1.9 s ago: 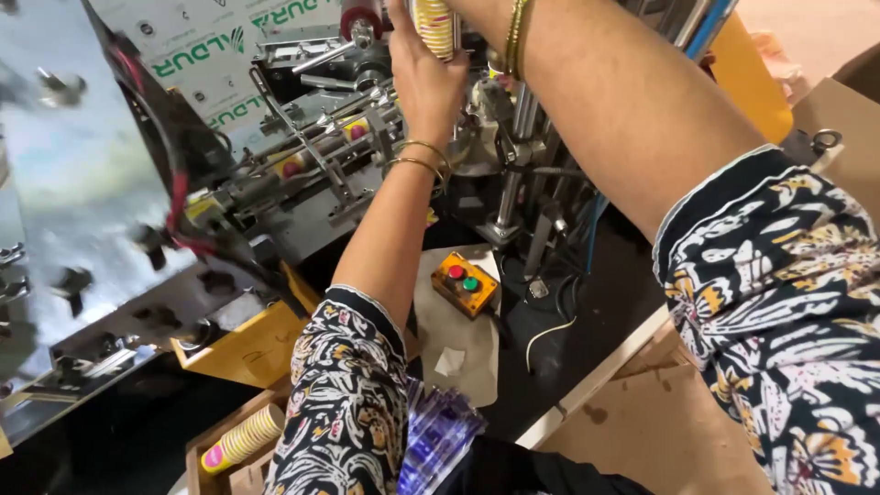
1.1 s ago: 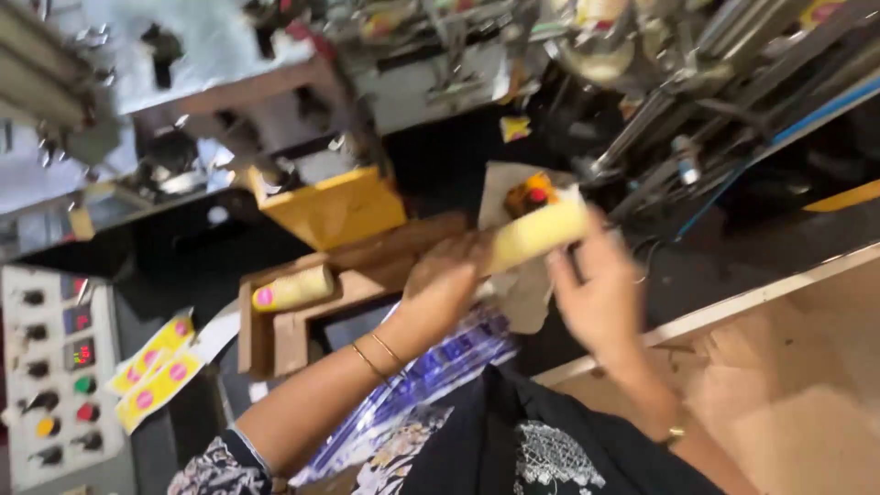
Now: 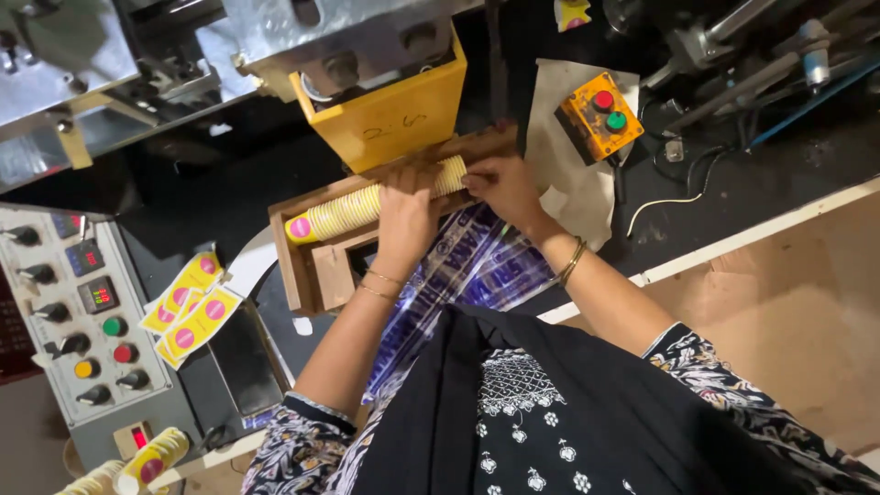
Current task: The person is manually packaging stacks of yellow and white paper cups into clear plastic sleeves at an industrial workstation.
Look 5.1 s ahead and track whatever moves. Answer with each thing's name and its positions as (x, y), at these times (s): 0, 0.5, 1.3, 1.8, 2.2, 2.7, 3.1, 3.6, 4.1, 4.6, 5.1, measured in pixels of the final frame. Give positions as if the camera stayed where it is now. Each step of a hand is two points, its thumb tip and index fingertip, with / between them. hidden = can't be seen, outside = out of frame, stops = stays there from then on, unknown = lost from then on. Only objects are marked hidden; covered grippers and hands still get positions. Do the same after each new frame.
single yellow paper cup: (452, 172) (486, 165) (435, 247) stops
clear plastic sleeve with blue print: hidden hidden hidden (436, 276) (443, 280) (421, 303) (446, 326) (522, 313) (487, 306) (493, 302) (497, 318)
left hand: (442, 202)/(429, 182) (465, 193)/(454, 161) (417, 329)/(417, 303) (427, 317)/(425, 298) (428, 303)/(426, 297) (356, 311)/(350, 304) (417, 317)/(412, 309) (399, 341)/(411, 306) (359, 294)/(369, 301) (364, 294)/(369, 292) (416, 323)/(398, 337)
right hand: (466, 180)/(468, 172) (492, 185)/(495, 176) (467, 263)/(462, 244) (473, 287)/(461, 275) (465, 307)/(452, 278) (494, 235)/(495, 218) (466, 306)/(457, 299) (603, 277)/(604, 269) (585, 280)/(581, 274) (574, 267)/(570, 263) (529, 333)/(534, 315)

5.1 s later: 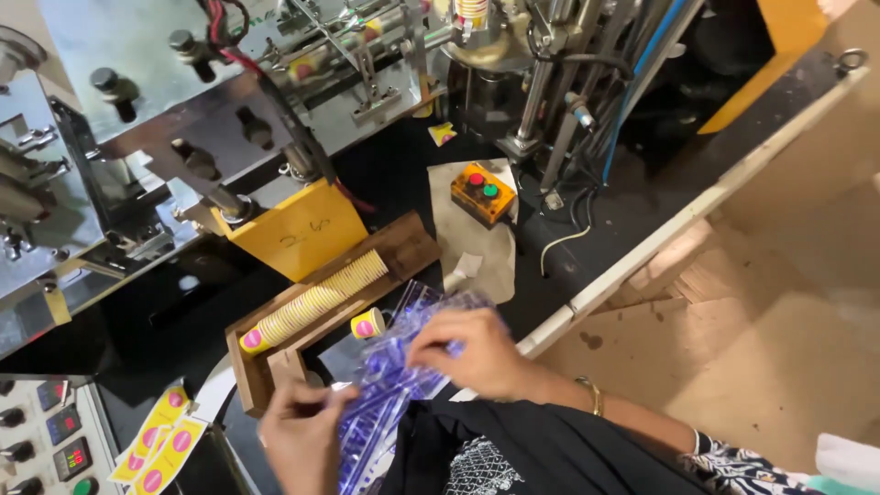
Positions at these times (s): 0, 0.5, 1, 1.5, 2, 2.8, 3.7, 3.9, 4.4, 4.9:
long stack of yellow paper cups: (314, 302) (314, 302) (314, 302) (314, 302) (314, 302) (313, 302) (324, 315) (311, 350) (355, 414) (487, 442)
clear plastic sleeve with blue print: (401, 357) (390, 417) (382, 411) (384, 435) (393, 436) (461, 355) (431, 332) (437, 337) (467, 360) hidden
left hand: (342, 385)/(327, 400) (417, 426)/(390, 428) (395, 419)/(384, 426) (375, 432)/(374, 406) (385, 406)/(373, 406) (260, 350)/(252, 335) (269, 344)/(251, 314) (245, 319)/(242, 302) (282, 329)/(281, 281) (482, 358)/(480, 293)
right hand: (412, 354)/(414, 339) (397, 421)/(396, 412) (390, 436)/(387, 413) (393, 417)/(394, 409) (409, 419)/(401, 418) (436, 279)/(429, 278) (401, 309)/(397, 310) (415, 355)/(401, 360) (473, 341)/(454, 341) (533, 281)/(527, 281)

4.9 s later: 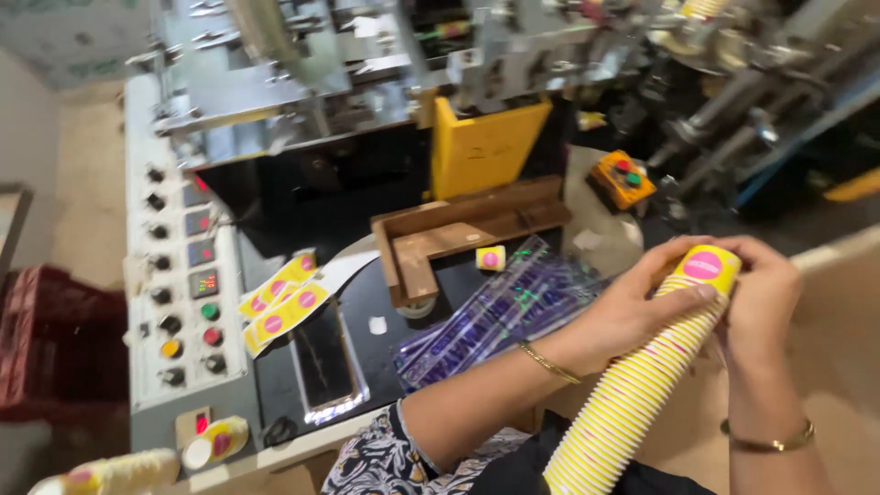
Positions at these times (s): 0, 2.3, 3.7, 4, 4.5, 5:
long stack of yellow paper cups: (637, 378) outside outside outside outside outside
left hand: (703, 288)/(702, 240) outside outside outside unknown
right hand: (708, 260)/(702, 259) outside outside outside outside outside

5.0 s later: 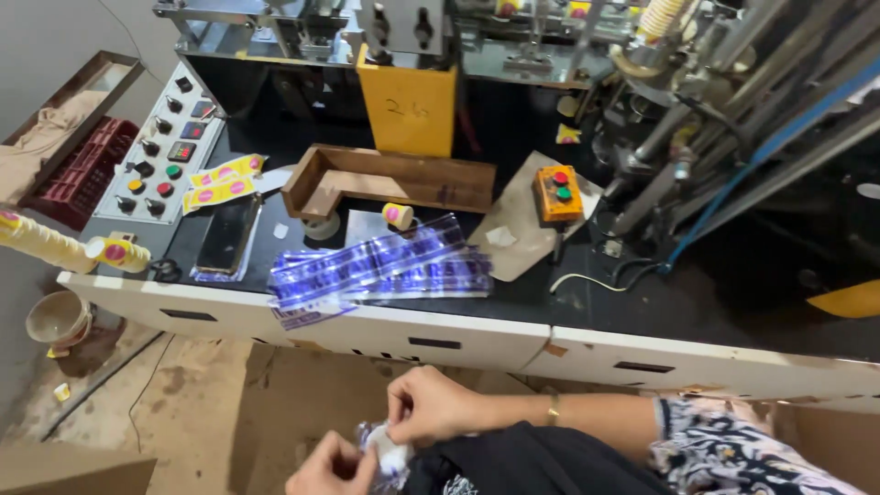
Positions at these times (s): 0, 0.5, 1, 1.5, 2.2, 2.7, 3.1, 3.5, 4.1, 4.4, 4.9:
long stack of yellow paper cups: (385, 456) (269, 332) (272, 338) (308, 334) (374, 274) (376, 245) (397, 208) (383, 217) (396, 210) (425, 211) (435, 186)
clear plastic sleeve with blue print: (385, 454) (270, 328) (272, 338) (308, 334) (374, 274) (378, 242) (400, 204) (391, 217) (396, 210) (425, 211) (436, 184)
right hand: (392, 444)/(401, 432) (283, 340)/(294, 337) (283, 318)/(280, 304) (337, 314)/(354, 288) (430, 272)/(417, 261) (384, 290)/(371, 280) (395, 195)/(419, 158) (410, 215)/(413, 201) (399, 199)/(404, 188) (436, 201)/(442, 194) (443, 197)/(449, 184)

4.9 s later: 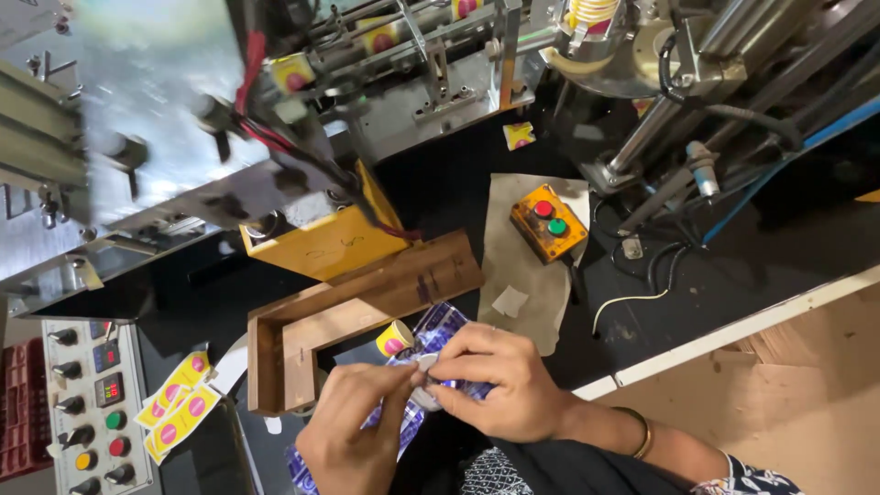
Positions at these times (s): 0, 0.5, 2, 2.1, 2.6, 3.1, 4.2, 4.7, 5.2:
long stack of yellow paper cups: (424, 385) (417, 403) outside outside hidden hidden hidden hidden hidden
single yellow paper cup: (395, 340) (395, 340) (395, 340) (395, 340) (374, 336) (337, 301) (279, 333) stops
clear plastic sleeve with blue print: (424, 382) (417, 403) outside outside hidden hidden hidden hidden hidden
shorter stack of yellow paper cups: hidden hidden hidden hidden hidden outside hidden hidden (646, 77)
left hand: (414, 376)/(401, 360) (408, 391)/(406, 386) outside outside (376, 371)/(383, 349) (356, 313)/(362, 300) unknown
right hand: (440, 388)/(439, 370) (431, 390)/(428, 373) (399, 415)/(390, 420) (390, 425)/(377, 426) (445, 464)/(432, 435) outside/(586, 455) unknown

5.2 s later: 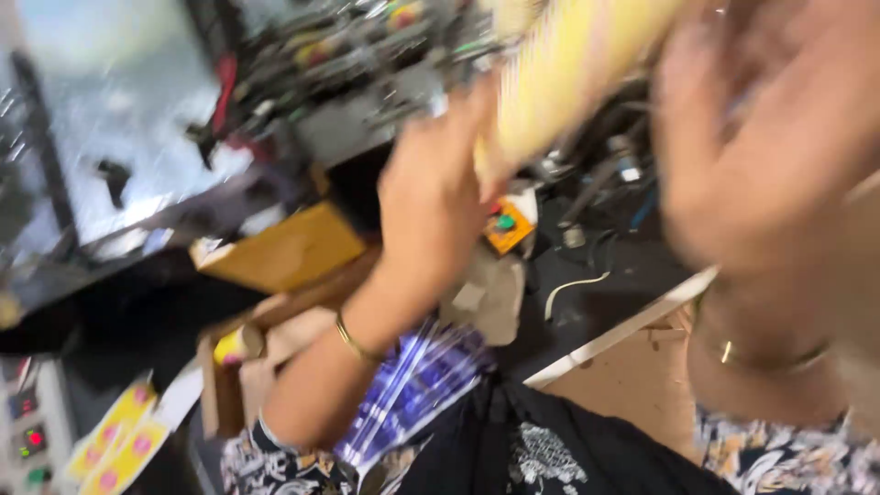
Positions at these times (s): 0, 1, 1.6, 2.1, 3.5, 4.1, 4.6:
single yellow paper cup: (236, 345) (175, 353) hidden hidden hidden hidden hidden
shorter stack of yellow paper cups: (577, 69) (328, 293) (302, 308) (293, 305) stops
L-shaped wooden tray: (282, 344) (282, 344) (295, 321) (315, 317) (339, 299) (311, 310) (311, 310)
left hand: (497, 164)/(474, 85) (271, 320)/(266, 293) (265, 352)/(239, 308) (255, 351)/(217, 326) (259, 350)/(227, 326) (384, 429)/(392, 407) (482, 426)/(494, 392)
right hand: (612, 135)/(637, 69) (406, 268)/(411, 239) (386, 293)/(387, 262) (344, 337)/(356, 299) (322, 405)/(315, 355) (377, 394)/(360, 372) (464, 413)/(450, 389)

